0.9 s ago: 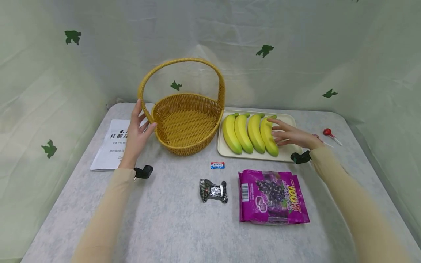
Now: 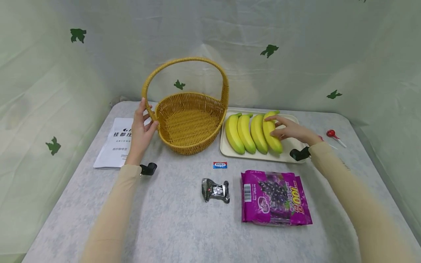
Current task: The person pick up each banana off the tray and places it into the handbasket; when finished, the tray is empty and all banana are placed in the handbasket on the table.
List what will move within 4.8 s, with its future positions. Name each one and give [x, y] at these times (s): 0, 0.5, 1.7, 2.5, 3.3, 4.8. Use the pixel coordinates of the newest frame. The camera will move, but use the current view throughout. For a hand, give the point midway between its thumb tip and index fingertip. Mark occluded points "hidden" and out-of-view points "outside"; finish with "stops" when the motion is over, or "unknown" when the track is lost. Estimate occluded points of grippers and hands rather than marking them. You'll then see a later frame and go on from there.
yellow banana: [270, 134] [243, 130] [178, 124] [171, 131] stops
right hand: [261, 127] [233, 124] [167, 119] [166, 128] [232, 118] [249, 127]

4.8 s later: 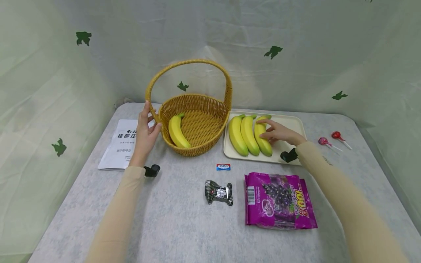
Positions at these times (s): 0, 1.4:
yellow banana: [261, 136] [199, 127]
right hand: [252, 129] [188, 122]

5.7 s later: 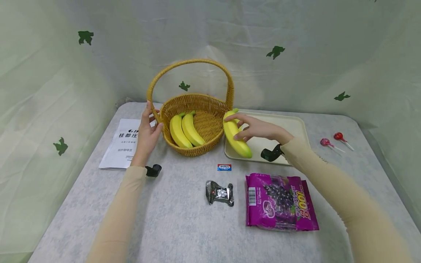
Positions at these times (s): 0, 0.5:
yellow banana: [233, 135] [212, 126]
right hand: [223, 129] [202, 120]

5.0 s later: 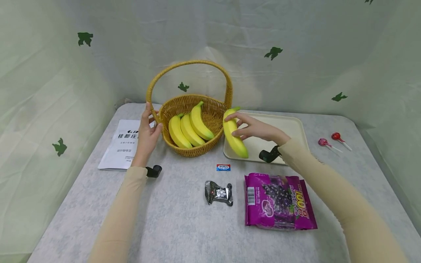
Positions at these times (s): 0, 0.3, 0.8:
yellow banana: [232, 134] [219, 131] [208, 117]
right hand: [223, 127] [209, 125] [199, 111]

